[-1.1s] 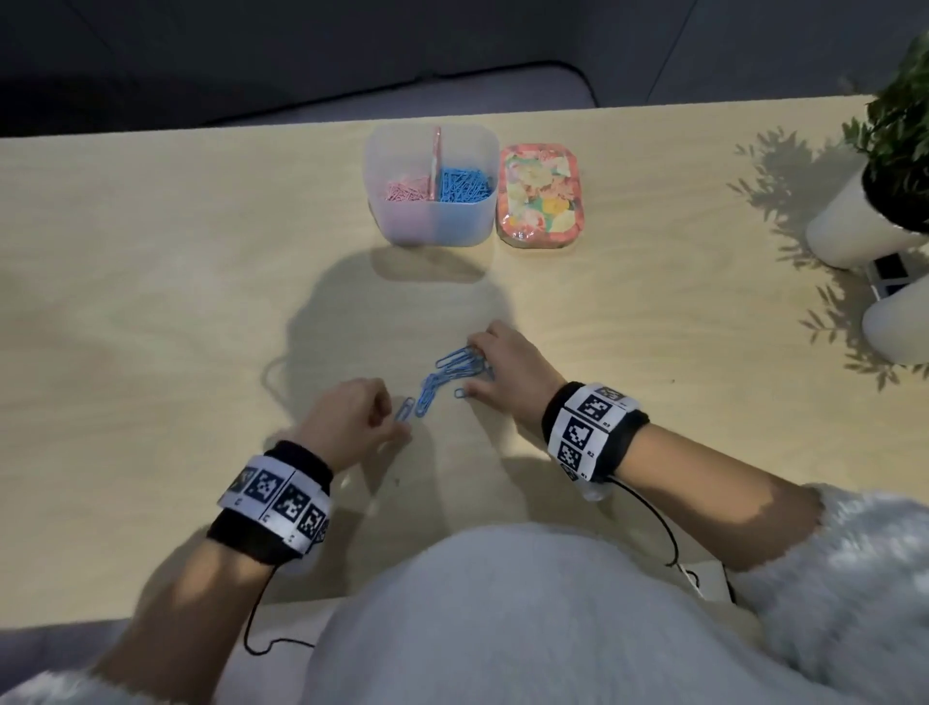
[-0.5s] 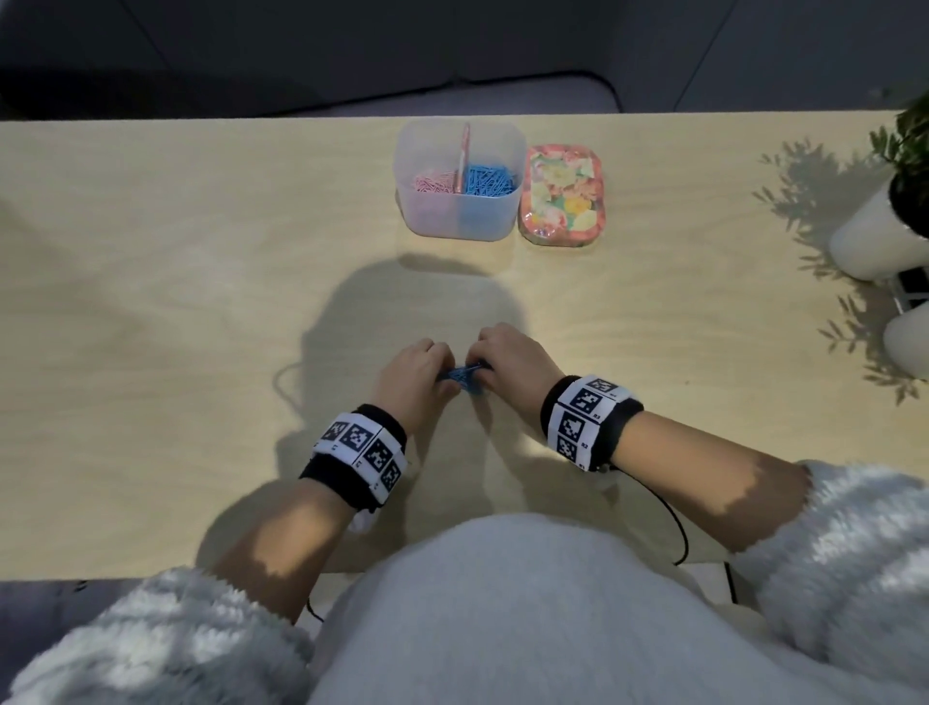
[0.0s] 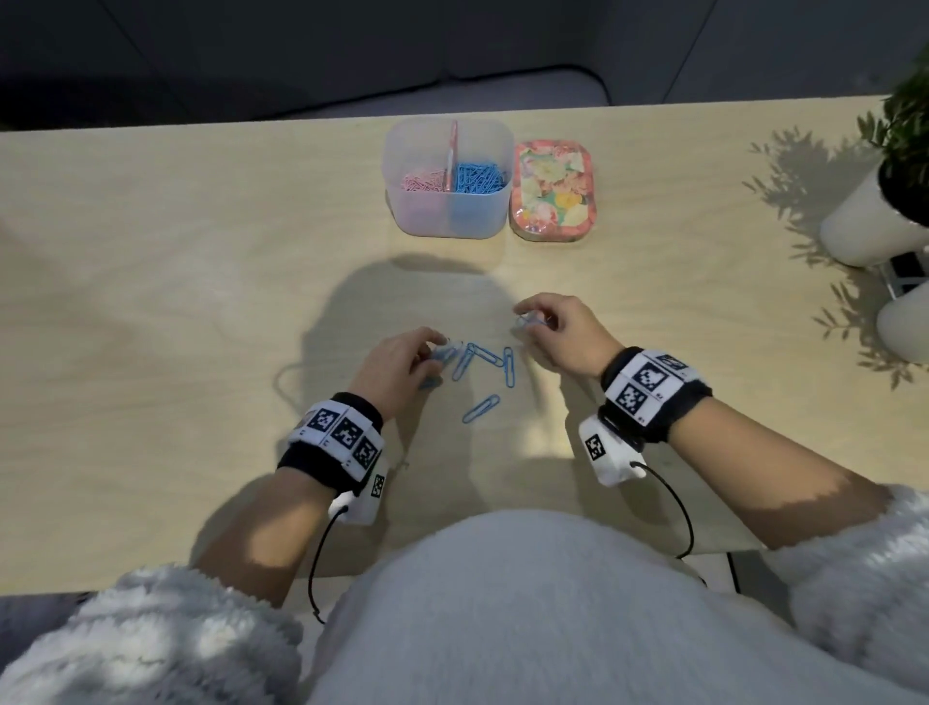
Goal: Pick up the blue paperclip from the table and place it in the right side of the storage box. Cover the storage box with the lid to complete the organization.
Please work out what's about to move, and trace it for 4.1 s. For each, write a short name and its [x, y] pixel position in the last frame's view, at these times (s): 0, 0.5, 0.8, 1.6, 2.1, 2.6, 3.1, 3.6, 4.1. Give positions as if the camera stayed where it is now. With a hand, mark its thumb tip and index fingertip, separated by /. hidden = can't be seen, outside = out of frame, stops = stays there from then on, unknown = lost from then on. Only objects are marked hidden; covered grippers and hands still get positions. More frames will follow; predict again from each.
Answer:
floral pink lid: [552, 189] [552, 189] [552, 189] [552, 189] [552, 189] [552, 189] [550, 179] [601, 112] [453, 171]
blue paperclip: [480, 408] [480, 408] [480, 408] [485, 413] [580, 257] [496, 114] hidden hidden hidden
left hand: [437, 360]/[439, 346] [419, 350]/[413, 371] [424, 380]/[412, 374] [451, 360]/[447, 357] [480, 154]/[472, 154] [394, 155]/[384, 132] [398, 182]/[402, 165] [406, 207]/[401, 186] [397, 147]/[407, 165]
right hand: [529, 326]/[514, 321] [488, 364]/[500, 362] [509, 359]/[507, 360] [488, 414]/[500, 410] [571, 267]/[556, 272] [493, 129]/[483, 136] [544, 214]/[598, 220] [654, 108]/[677, 81] [513, 135]/[503, 152]

